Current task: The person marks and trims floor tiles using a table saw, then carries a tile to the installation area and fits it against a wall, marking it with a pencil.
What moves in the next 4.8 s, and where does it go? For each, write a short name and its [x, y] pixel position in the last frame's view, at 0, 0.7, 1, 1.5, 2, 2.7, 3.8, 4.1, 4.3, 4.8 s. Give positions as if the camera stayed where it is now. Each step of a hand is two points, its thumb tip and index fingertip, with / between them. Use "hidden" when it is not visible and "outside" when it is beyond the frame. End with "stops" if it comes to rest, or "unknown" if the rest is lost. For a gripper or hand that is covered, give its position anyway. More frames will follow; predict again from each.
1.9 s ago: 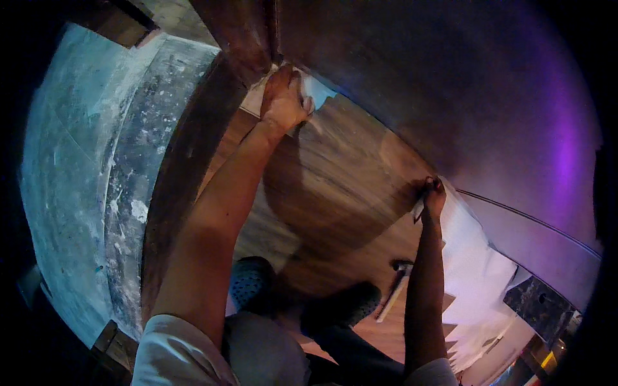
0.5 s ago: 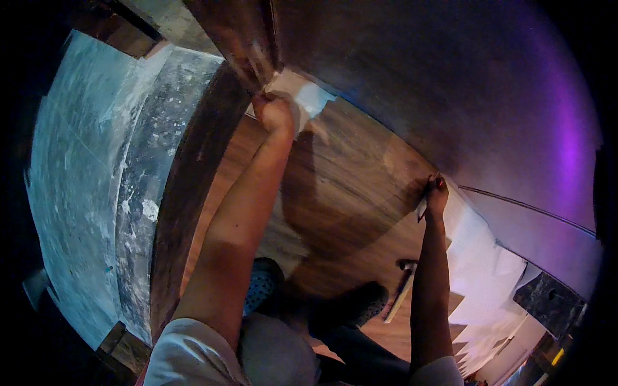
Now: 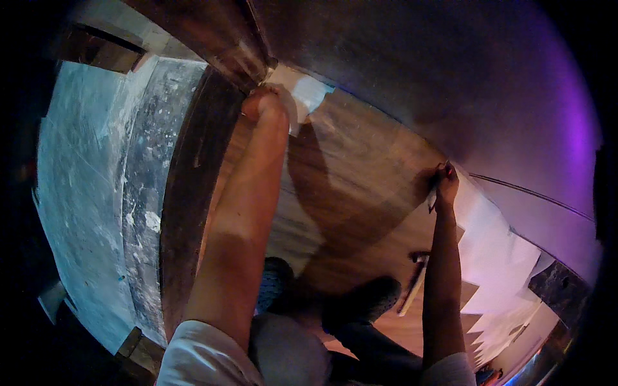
wood-grain floor plank: [381, 140] [373, 140] [371, 139] [370, 138] [368, 140] [370, 148] [356, 151] [362, 140] [371, 143] [367, 137]
red pencil: [434, 198] [431, 197] [429, 198] [430, 196] [429, 196] [443, 176] [434, 167] stops
left hand: [262, 89]/[262, 96] [259, 86]/[260, 88] [258, 85]/[260, 83] [259, 87]/[261, 91] [261, 81]/[264, 88] [268, 103]/[258, 96] [216, 85]/[226, 81] [274, 93]/[273, 96] [302, 108]/[304, 112] [78, 142]/[75, 144]
right hand: [439, 163]/[437, 166] [438, 162]/[435, 165] [437, 163]/[436, 165] [436, 160]/[434, 162] [436, 161]/[434, 164] [437, 170]/[440, 167] [422, 160]/[422, 156] [431, 160]/[432, 157] stops

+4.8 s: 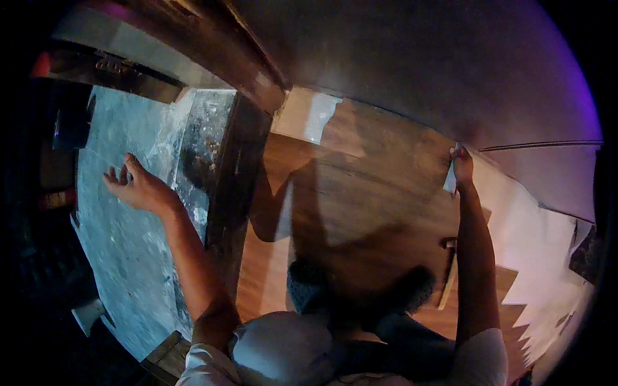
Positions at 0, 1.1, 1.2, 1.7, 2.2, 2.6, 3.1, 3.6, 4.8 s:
wood-grain floor plank: [391, 141] [352, 133] [351, 134] [351, 134] [353, 132] [355, 133] [345, 131] stops
red pencil: [457, 156] [427, 132] [426, 133] [428, 151] [430, 170] [417, 161] [398, 149] [361, 133] [362, 144]
left hand: [142, 147]/[138, 150] [333, 154]/[315, 132] [332, 154]/[314, 132] [333, 154]/[315, 132] [321, 130]/[310, 112] [323, 132]/[313, 113] [322, 135]/[311, 114] [320, 123]/[309, 102] [318, 127]/[307, 105]
right hand: [453, 149]/[455, 153] [416, 130]/[422, 131] [414, 130]/[423, 130] [414, 131]/[424, 127] [417, 125]/[422, 122] [421, 129]/[426, 124] [366, 136]/[362, 116] [337, 126]/[328, 112] [339, 141]/[338, 127]

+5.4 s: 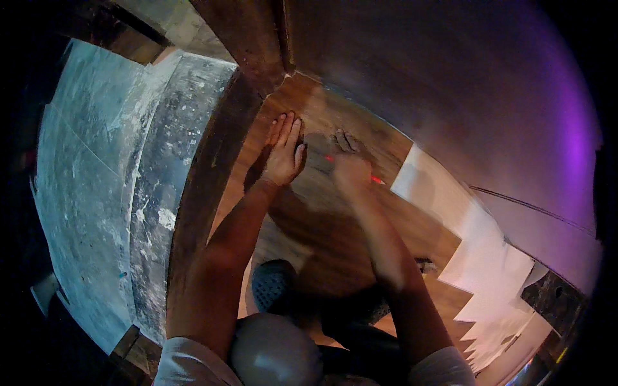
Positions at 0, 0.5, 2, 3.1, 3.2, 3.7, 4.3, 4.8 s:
red pencil: [357, 172] [322, 96] [296, 101] [300, 99] [299, 99] [292, 104] [292, 102] [298, 101]
right hand: [336, 153]/[332, 135] [318, 83]/[322, 94] [280, 99]/[286, 94] [288, 91]/[294, 86] [287, 91]/[293, 86] [286, 93]/[288, 87] [286, 91]/[290, 86] [290, 90]/[295, 84]

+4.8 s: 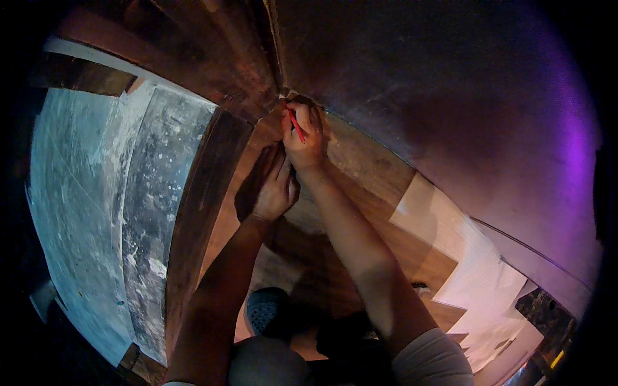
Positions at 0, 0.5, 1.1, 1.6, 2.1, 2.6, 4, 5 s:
wood-grain floor plank: [340, 159] [336, 161] [343, 158] [336, 157] [339, 156] [335, 158] [367, 169] outside
red pencil: [296, 125] [304, 139] [361, 182] [417, 177] [422, 179] [425, 178] [438, 208] [448, 368]
left hand: [290, 175]/[290, 150] [289, 176]/[289, 147] [279, 170]/[287, 146] [283, 171]/[288, 146] [285, 174]/[289, 150] [283, 175]/[290, 152] [303, 135]/[304, 135] unknown
right hand: [288, 112]/[293, 105] [296, 129]/[299, 120] [374, 187]/[374, 172] [409, 175]/[408, 180] [407, 173]/[408, 177] [410, 177]/[415, 179] [431, 198]/[429, 196] [445, 373]/[436, 370]

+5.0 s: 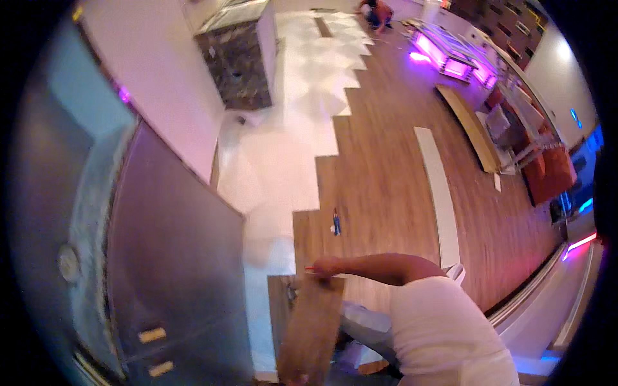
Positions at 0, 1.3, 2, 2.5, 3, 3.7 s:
wood-grain floor plank: [312, 328] [539, 260] [556, 235] [564, 238] [570, 230] [577, 203]
red pencil: [312, 269] [544, 276] [562, 256] [568, 247] [574, 238] [580, 211]
left hand: [302, 370]/[294, 362] [455, 231]/[448, 238] [519, 212]/[515, 212] [541, 208]/[538, 208] [558, 202]/[555, 201] [570, 178]/[569, 177]
right hand: [312, 280]/[317, 276] [544, 275]/[539, 276] [554, 210]/[550, 213] [566, 241]/[564, 243] [572, 233]/[571, 235] [579, 206]/[578, 208]

